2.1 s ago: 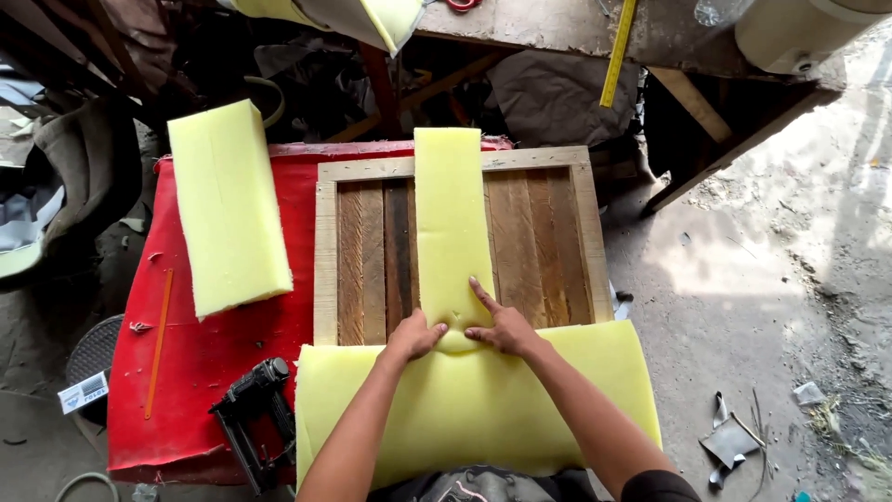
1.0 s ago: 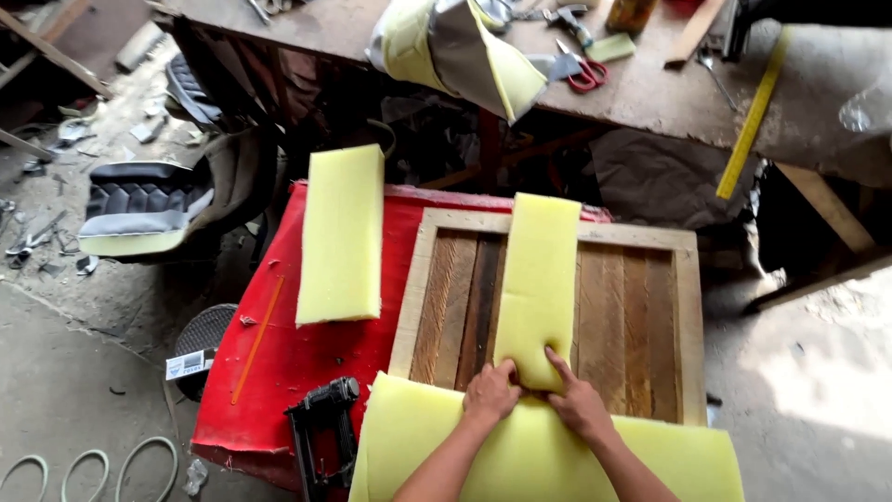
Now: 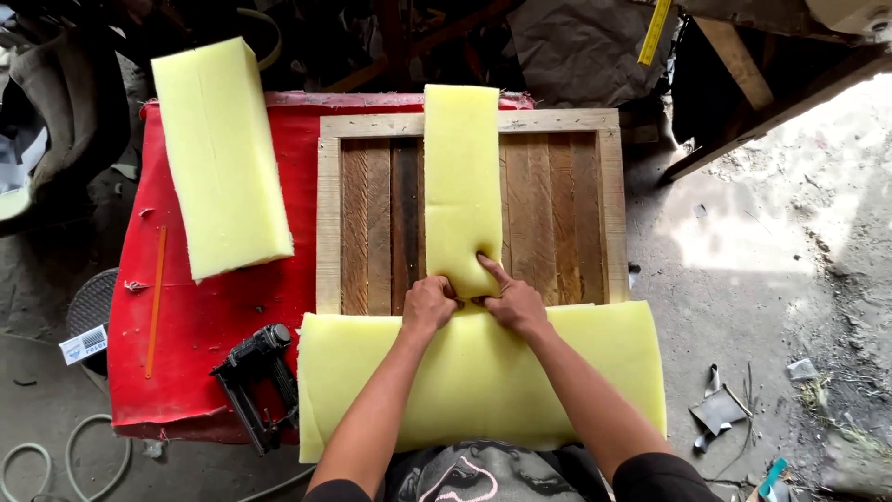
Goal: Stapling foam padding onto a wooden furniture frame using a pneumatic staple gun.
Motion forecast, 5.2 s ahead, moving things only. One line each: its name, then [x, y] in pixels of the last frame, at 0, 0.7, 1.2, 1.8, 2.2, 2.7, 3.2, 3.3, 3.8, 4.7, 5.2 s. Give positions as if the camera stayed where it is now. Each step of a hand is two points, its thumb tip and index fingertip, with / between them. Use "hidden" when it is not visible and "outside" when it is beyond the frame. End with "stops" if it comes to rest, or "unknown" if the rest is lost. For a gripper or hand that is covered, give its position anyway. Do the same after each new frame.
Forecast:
black pneumatic staple gun: [256, 381] [256, 381] [260, 370] [438, 366] [467, 342] [469, 330] [483, 324] [476, 326] [481, 368] [474, 407] [474, 407]
left hand: [454, 300]/[456, 297] [364, 316]/[340, 311] [297, 371]/[242, 373] [445, 395]/[440, 400] [466, 356]/[460, 362] [469, 349]/[470, 351] [480, 344]/[480, 344] [477, 345]/[475, 348] [468, 403]/[463, 380] [453, 305]/[461, 299] [457, 299]/[462, 297]
right hand: [486, 301]/[477, 258] [485, 304]/[479, 259] [490, 301]/[485, 255] [482, 297]/[484, 253] [485, 298]/[486, 255] [492, 301]/[486, 259] [492, 300]/[483, 257] [493, 299]/[483, 257] [487, 301]/[484, 254] [480, 306]/[479, 293] [481, 298]/[484, 296]

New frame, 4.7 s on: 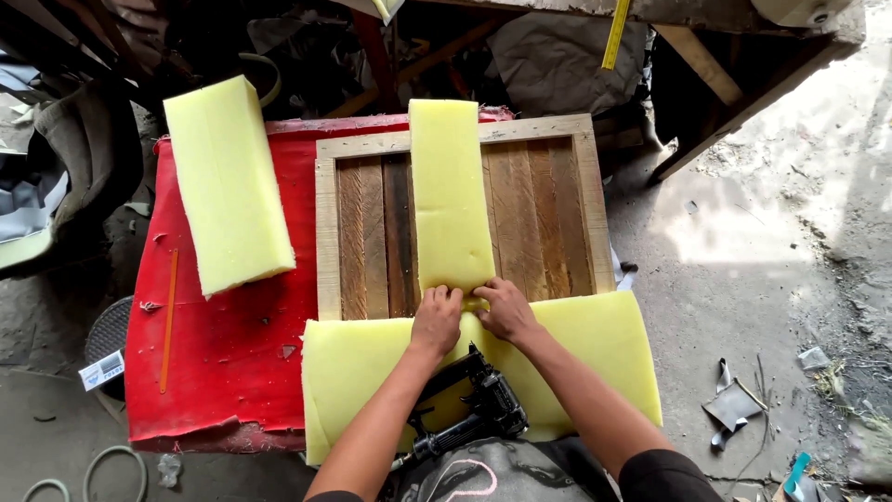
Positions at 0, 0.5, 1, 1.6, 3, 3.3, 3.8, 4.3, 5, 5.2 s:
black pneumatic staple gun: [471, 404] [471, 404] [471, 404] [471, 404] [353, 445] [223, 405] [236, 397] stops
narrow yellow foam strip with ragged end: [209, 191] [209, 191] [209, 191] [209, 191] [209, 191] [209, 191] [209, 191] [221, 188] [311, 271] [343, 268]
narrow yellow foam strip: [252, 181] [252, 181] [252, 181] [252, 181] [252, 181] [252, 181] [252, 181] [259, 171] [377, 258] [428, 269]
left hand: [448, 312]/[455, 306] [452, 306]/[457, 304] [448, 311]/[445, 312] [436, 325]/[451, 316] [358, 495]/[344, 439] [254, 417]/[227, 393] [202, 284]/[180, 286] [249, 267]/[231, 273] [340, 429]/[331, 396] [346, 458]/[328, 407]
right hand: [474, 312]/[472, 300] [474, 303]/[477, 302] [480, 315]/[485, 313] [484, 324]/[473, 319] [486, 331]/[466, 316] [484, 328]/[474, 308] [446, 377]/[457, 357] [355, 349]/[370, 330] [383, 389]/[400, 361] [400, 428]/[406, 392]

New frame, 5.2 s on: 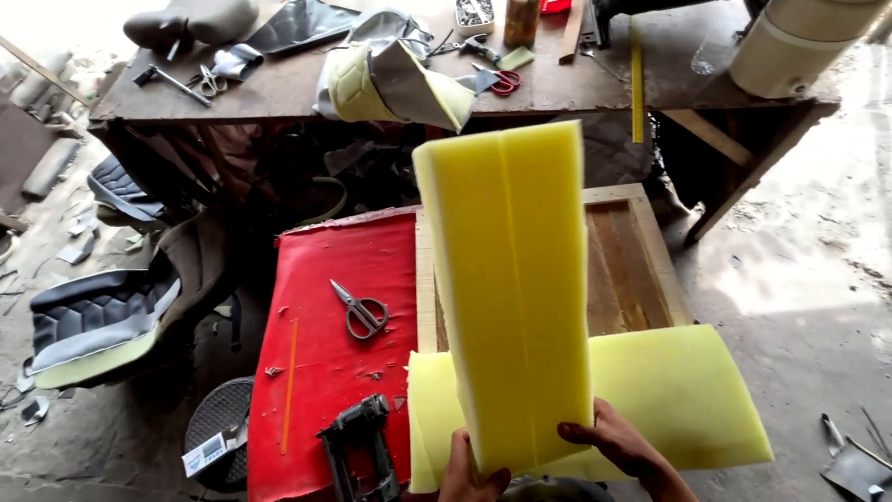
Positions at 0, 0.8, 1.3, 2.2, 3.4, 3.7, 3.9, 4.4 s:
narrow yellow foam strip with ragged end: [477, 300] [411, 273] [376, 306] [370, 300] [393, 260] [422, 245] [427, 268] [432, 278]
narrow yellow foam strip: [551, 293] [624, 222] [503, 263] [503, 264] [627, 249] [627, 243] [624, 240] [610, 241]
left hand: [506, 473]/[476, 428] [360, 423]/[337, 392] [357, 394]/[325, 383] [348, 384]/[324, 375] [417, 348]/[403, 346] [426, 320]/[410, 320] [436, 331]/[415, 333] [445, 350]/[426, 348]
right hand: [559, 429]/[547, 408] [714, 320]/[704, 305] [549, 318]/[580, 303] [564, 311]/[585, 304] [676, 294]/[690, 311] [680, 285]/[690, 291] [659, 290]/[684, 289] [626, 301]/[666, 289]

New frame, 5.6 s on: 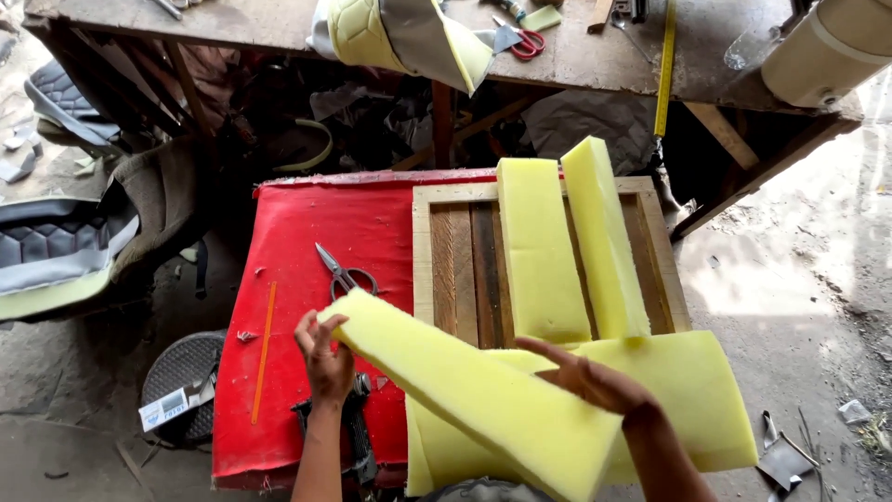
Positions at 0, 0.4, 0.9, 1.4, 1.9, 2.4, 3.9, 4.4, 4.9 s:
black pneumatic staple gun: [348, 425] [348, 425] [348, 425] [348, 425] [348, 425] [348, 425] [348, 425] [340, 412] [331, 415]
narrow yellow foam strip with ragged end: [471, 390] [442, 329] [439, 229] [439, 241] [428, 249] [425, 252] [424, 242] stops
left hand: [354, 333]/[347, 319] [372, 338]/[330, 329] [433, 338]/[415, 311] [417, 362]/[418, 362] [419, 336]/[411, 335] [418, 347]/[403, 332] [424, 337]/[420, 335] [360, 384]/[325, 375] [360, 435]/[314, 419]
right hand: [586, 368]/[515, 341] [523, 394]/[508, 346] [449, 316]/[462, 281] [436, 324]/[452, 294] [439, 333]/[455, 295] [437, 336]/[450, 286] [424, 333]/[420, 312] [423, 335]/[425, 318] [425, 336]/[427, 322]

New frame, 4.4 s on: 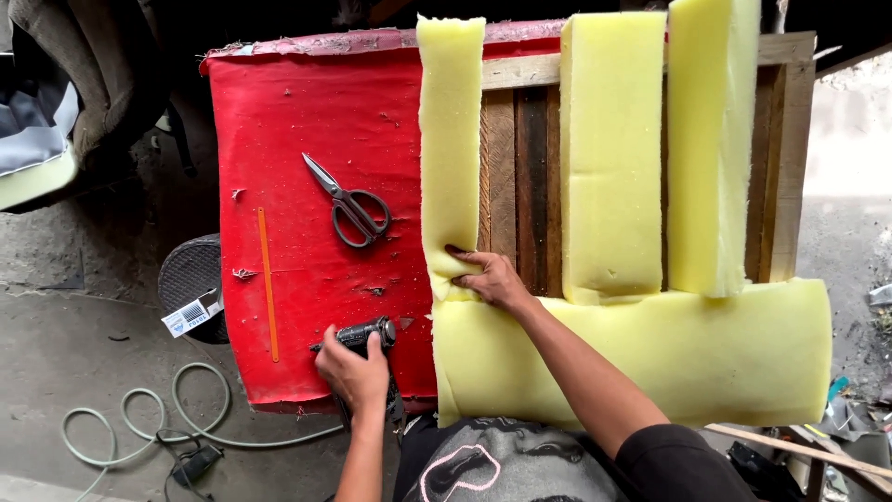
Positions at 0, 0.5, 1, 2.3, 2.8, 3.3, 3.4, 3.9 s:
black pneumatic staple gun: [362, 360] [353, 355] [423, 337] [392, 342] [367, 345] stops
narrow yellow foam strip with ragged end: [452, 153] [445, 150] [439, 153] [439, 159] [447, 168] stops
left hand: [381, 331]/[341, 325] [386, 379]/[337, 362] [435, 365]/[429, 369] [402, 371]/[383, 345] [443, 307]/[450, 301] [441, 281]/[445, 279] [438, 282]/[441, 282] [434, 293]/[446, 288]
right hand: [451, 283]/[452, 256] [453, 282]/[454, 258] [457, 280]/[448, 259] [462, 282]/[446, 250] [465, 294]/[459, 287] [474, 281]/[471, 283] [474, 282]/[471, 283] [467, 294]/[461, 276]

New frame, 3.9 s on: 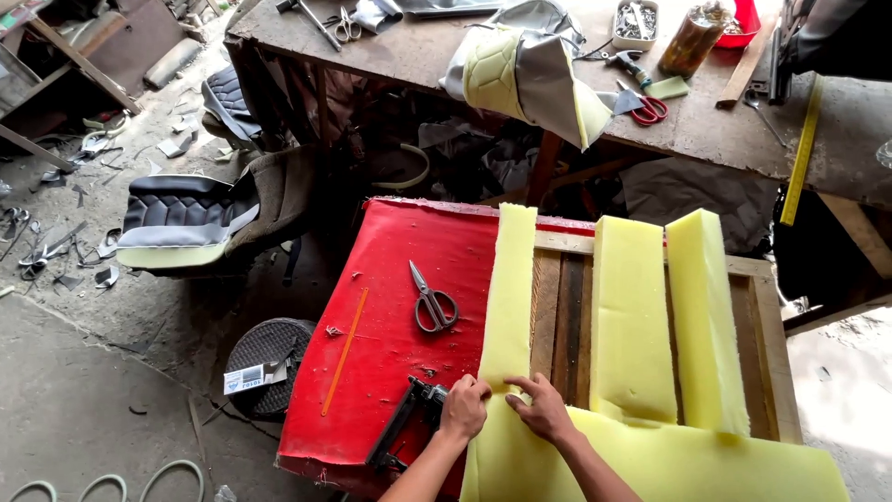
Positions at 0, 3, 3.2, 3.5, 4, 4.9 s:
black pneumatic staple gun: [410, 421] hidden [426, 434] [484, 418] [506, 404] [514, 411]
wide yellow foam strip: [631, 318] [639, 334] [649, 335] [644, 333] [631, 325] [631, 325]
narrow yellow foam strip with ragged end: [509, 296] [537, 260] [553, 253] [548, 253] [554, 237] [554, 237]
narrow yellow foam strip: [705, 321] [705, 321] [705, 321] [705, 321] [705, 321] [759, 400]
wooden frame with foam padding: [638, 410] [584, 402] [582, 399] [584, 396] [561, 380] [561, 380]
right hand: [508, 397]/[504, 382] outside outside outside outside outside

